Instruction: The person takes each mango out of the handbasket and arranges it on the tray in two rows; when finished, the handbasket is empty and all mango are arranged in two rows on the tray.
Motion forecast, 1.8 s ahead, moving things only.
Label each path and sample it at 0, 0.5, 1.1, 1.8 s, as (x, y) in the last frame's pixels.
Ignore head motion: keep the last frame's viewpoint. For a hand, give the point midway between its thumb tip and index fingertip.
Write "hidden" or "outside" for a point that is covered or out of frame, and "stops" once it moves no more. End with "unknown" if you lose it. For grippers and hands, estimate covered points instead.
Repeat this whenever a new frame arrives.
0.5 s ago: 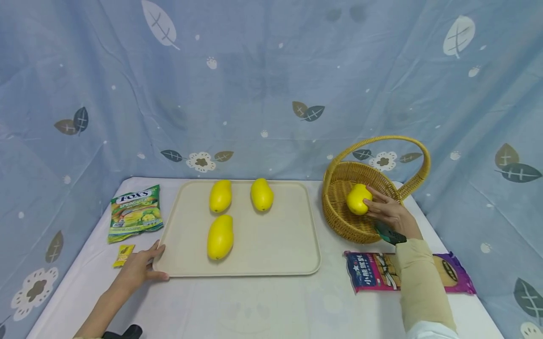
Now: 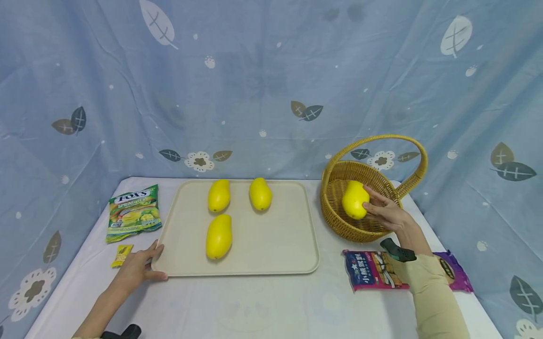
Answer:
yellow mango: (356, 200) (346, 210) (310, 240) (283, 235)
right hand: (365, 194) (357, 208) (320, 239) (291, 234)

